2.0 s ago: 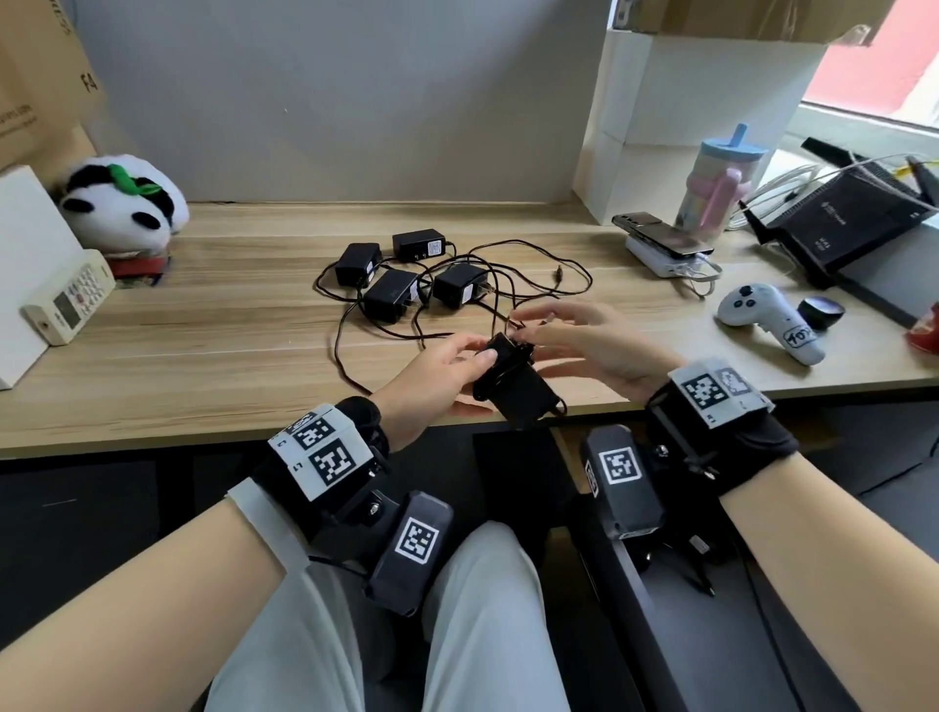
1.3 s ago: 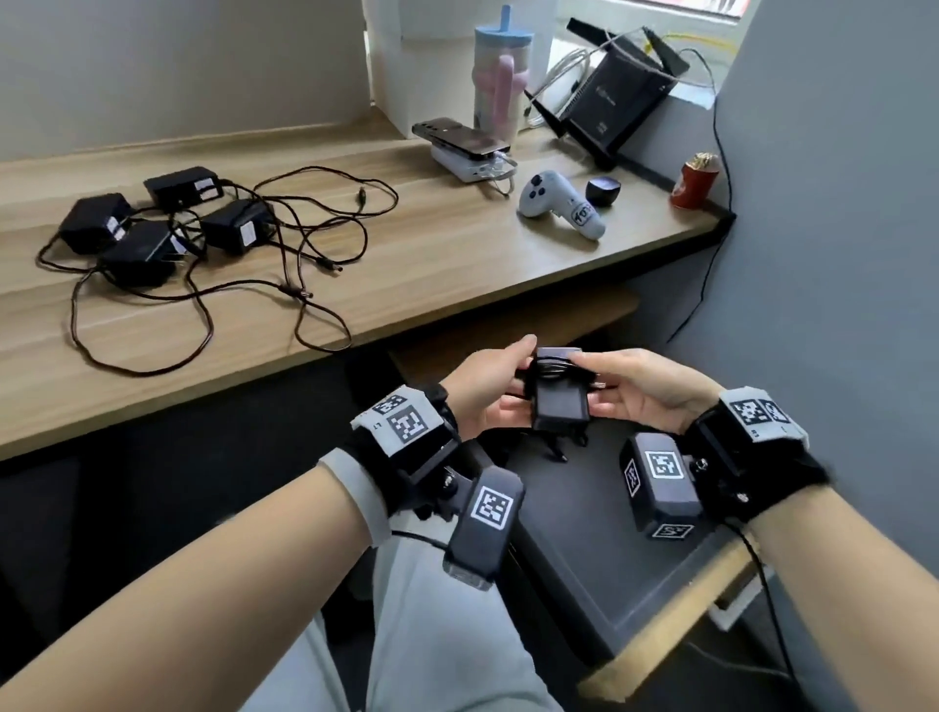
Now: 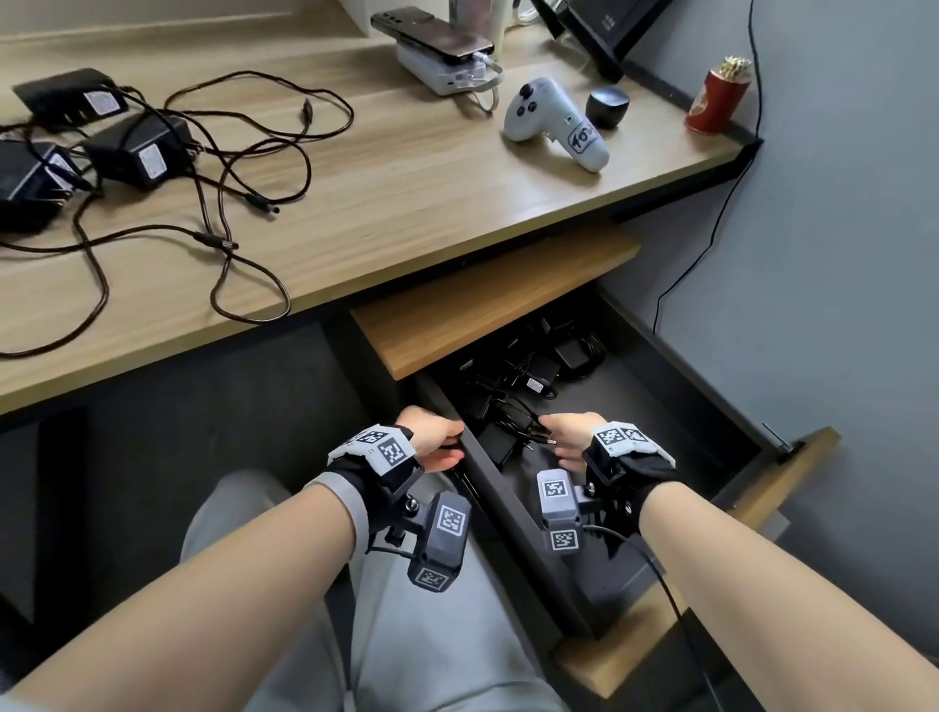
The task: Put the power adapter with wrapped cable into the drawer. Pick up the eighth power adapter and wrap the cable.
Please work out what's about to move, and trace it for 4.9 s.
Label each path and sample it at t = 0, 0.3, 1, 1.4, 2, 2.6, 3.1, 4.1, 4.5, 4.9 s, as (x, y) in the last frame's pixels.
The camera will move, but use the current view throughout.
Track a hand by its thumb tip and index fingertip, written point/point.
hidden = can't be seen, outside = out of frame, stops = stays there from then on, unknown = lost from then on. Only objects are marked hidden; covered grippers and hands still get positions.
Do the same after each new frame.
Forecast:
black power adapter with cable: (26, 186) (26, 186) (26, 186) (26, 186) (11, 163) outside outside outside outside hidden
left hand: (467, 426)/(458, 432) (449, 379)/(448, 385) outside outside (52, 184)/(22, 201) outside outside outside outside unknown
right hand: (534, 419)/(543, 430) (540, 362)/(539, 362) (137, 134)/(132, 146) (83, 116)/(97, 101) (155, 95)/(157, 82) (189, 25)/outside (103, 61)/(118, 44) outside outside outside

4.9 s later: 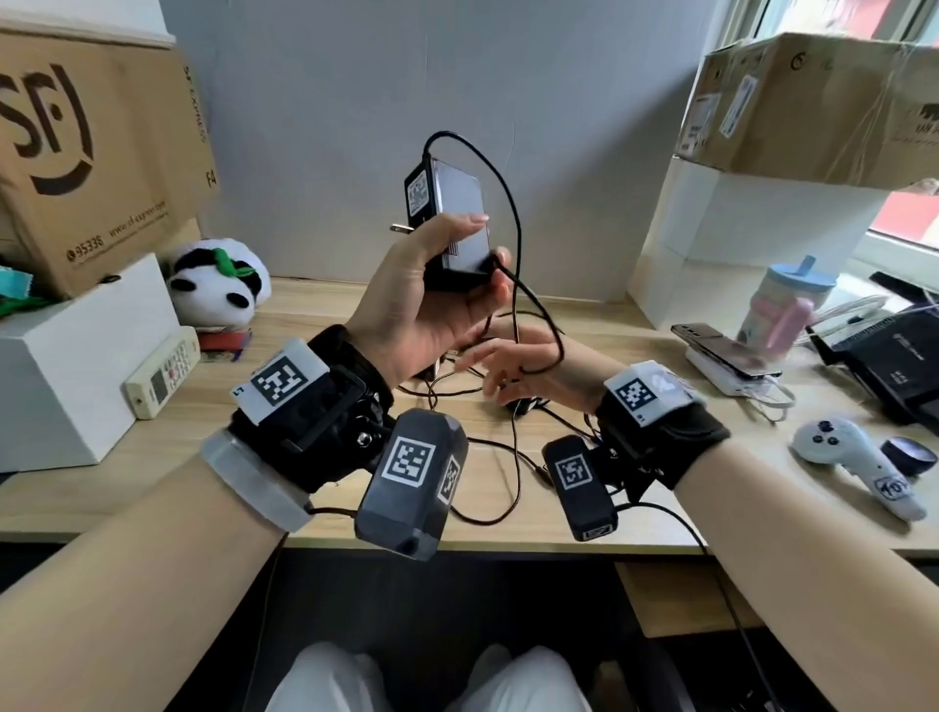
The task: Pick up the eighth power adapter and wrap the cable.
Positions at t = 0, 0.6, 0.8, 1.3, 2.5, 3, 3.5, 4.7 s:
black power adapter with cable: (449, 223) (411, 273) (434, 342) (477, 398) (497, 343) (478, 333) (495, 368) (492, 372)
left hand: (486, 224)/(476, 236) (452, 280)/(444, 291) (467, 362)/(461, 363) (526, 394)/(497, 408) (479, 367)/(491, 366) (468, 354)/(458, 347) (487, 378)/(471, 354) (471, 380)/(468, 366)
right hand: (474, 359)/(459, 343) (613, 254)/(613, 270) (608, 345)/(590, 336) (510, 337)/(498, 322) (584, 323)/(569, 348) (510, 379)/(497, 392) (532, 362)/(538, 397) (495, 428)/(498, 461)

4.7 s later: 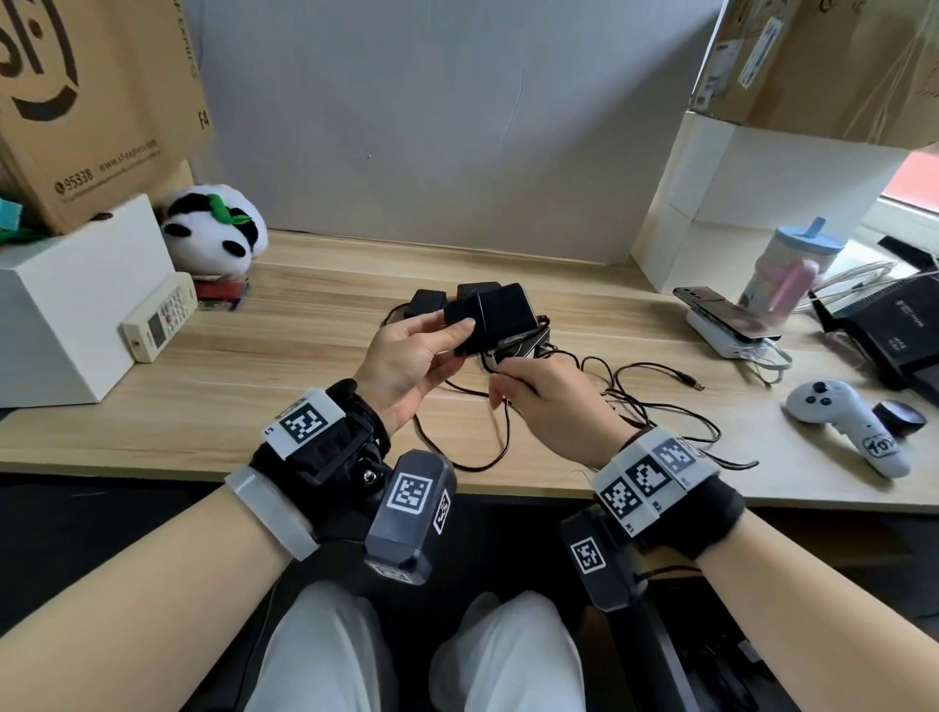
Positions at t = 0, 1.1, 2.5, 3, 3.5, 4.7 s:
black power adapter with cable: (491, 317) (489, 295) (474, 312) (512, 378) (510, 330) (498, 393)
left hand: (470, 325)/(467, 312) (466, 310)/(467, 294) (451, 328)/(447, 315) (482, 369)/(496, 345) (476, 342)/(496, 331) (479, 391)/(475, 379)
right hand: (493, 372)/(495, 405) (497, 364)/(487, 397) (502, 376)/(491, 411) (518, 328)/(532, 353) (513, 367)/(514, 403) (556, 321)/(534, 310)

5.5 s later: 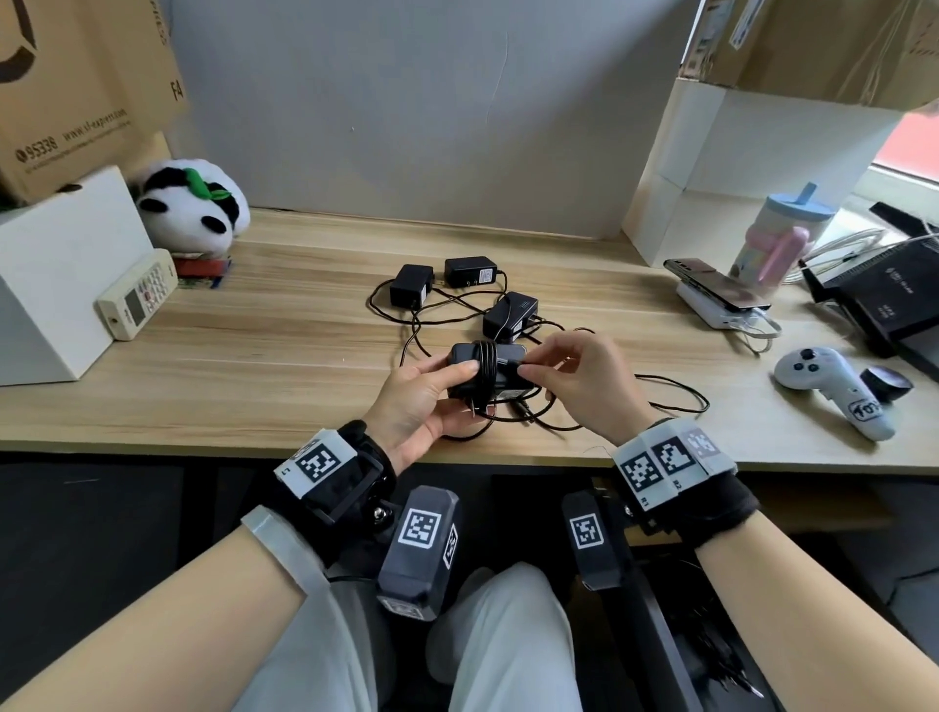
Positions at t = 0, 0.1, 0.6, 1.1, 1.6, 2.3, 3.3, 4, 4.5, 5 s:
black power adapter with cable: (489, 371) (492, 379) (481, 383) (477, 381) (475, 382) (478, 389) (475, 383) (486, 347) (493, 362) (511, 384)
left hand: (480, 371)/(480, 361) (481, 378)/(482, 368) (469, 377)/(478, 369) (466, 378)/(476, 366) (466, 376)/(475, 363) (469, 380)/(478, 374) (469, 368)/(477, 364) (482, 326)/(493, 324) (488, 336)/(499, 338) (499, 361)/(498, 353)
right hand: (518, 367)/(523, 367) (512, 373)/(516, 376) (495, 374)/(495, 367) (487, 373)/(486, 370) (492, 372)/(485, 362) (497, 370)/(488, 360) (490, 373)/(483, 363) (498, 334)/(512, 329) (502, 341)/(498, 323) (498, 334)/(505, 342)

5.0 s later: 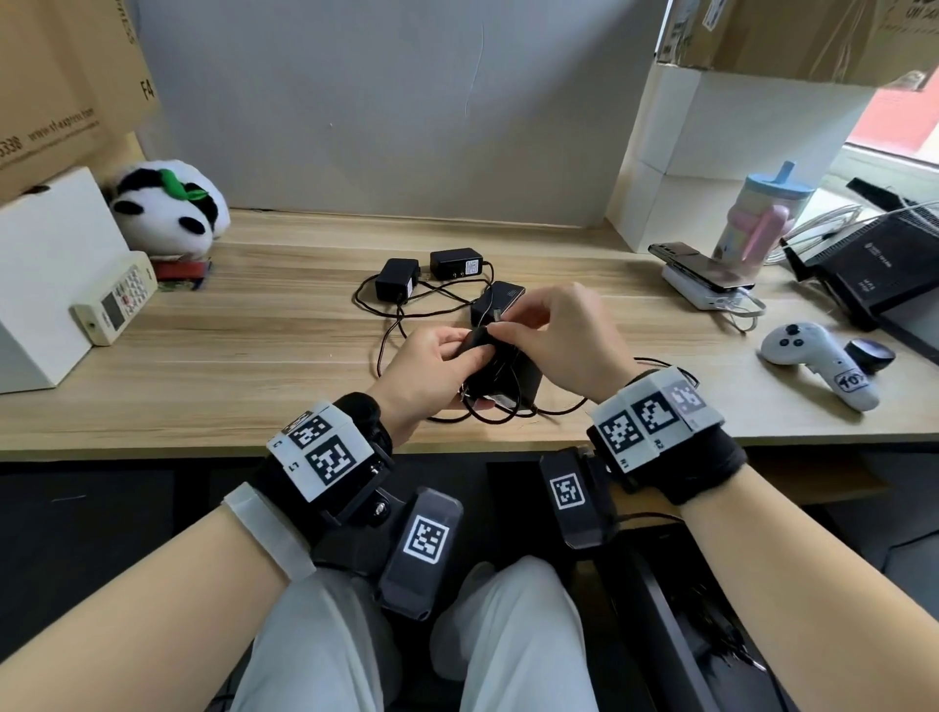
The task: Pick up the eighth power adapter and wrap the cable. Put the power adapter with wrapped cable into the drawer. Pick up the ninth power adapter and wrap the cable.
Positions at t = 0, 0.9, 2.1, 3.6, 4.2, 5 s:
black power adapter with cable: (502, 370) (562, 399) (804, 619) hidden hidden hidden
black power adapter with cable: (496, 302) (496, 302) (496, 302) (496, 302) (496, 302) (528, 295)
left hand: (489, 348)/(488, 340) (547, 362)/(559, 366) (741, 567)/(722, 575) (700, 492)/(705, 510) (460, 329)/(478, 326) (451, 297)/(450, 307)
right hand: (486, 320)/(494, 328) (591, 336)/(583, 320) (834, 615)/(817, 630) (804, 478)/(780, 467) (566, 305)/(551, 300) (558, 240)/(554, 259)

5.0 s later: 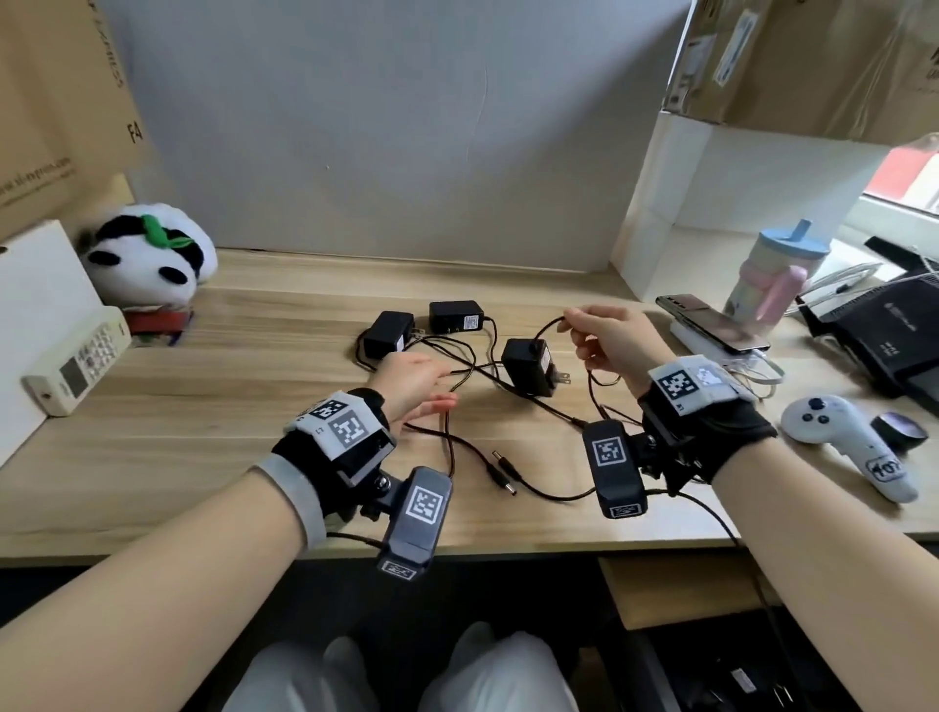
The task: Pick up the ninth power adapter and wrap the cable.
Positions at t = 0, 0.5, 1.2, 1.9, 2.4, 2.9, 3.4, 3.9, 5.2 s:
black power adapter with cable: (530, 366) (502, 344) (328, 299) (458, 314) (483, 384) (462, 380) (483, 366) (488, 381) (492, 357)
left hand: (446, 368)/(445, 375) (503, 344)/(508, 341) (317, 302)/(324, 306) (438, 327)/(451, 325) (459, 381)/(461, 365) (446, 388)/(446, 386) (455, 366)/(479, 372) (480, 375)/(482, 346) (461, 352)/(478, 355)
right hand: (563, 311)/(559, 332) (523, 382)/(517, 400) (705, 317)/(684, 333) (460, 393)/(447, 403) (520, 351)/(533, 380) (522, 373)/(524, 409) (516, 400)/(516, 431) (535, 341)/(546, 363) (533, 376)/(534, 397)

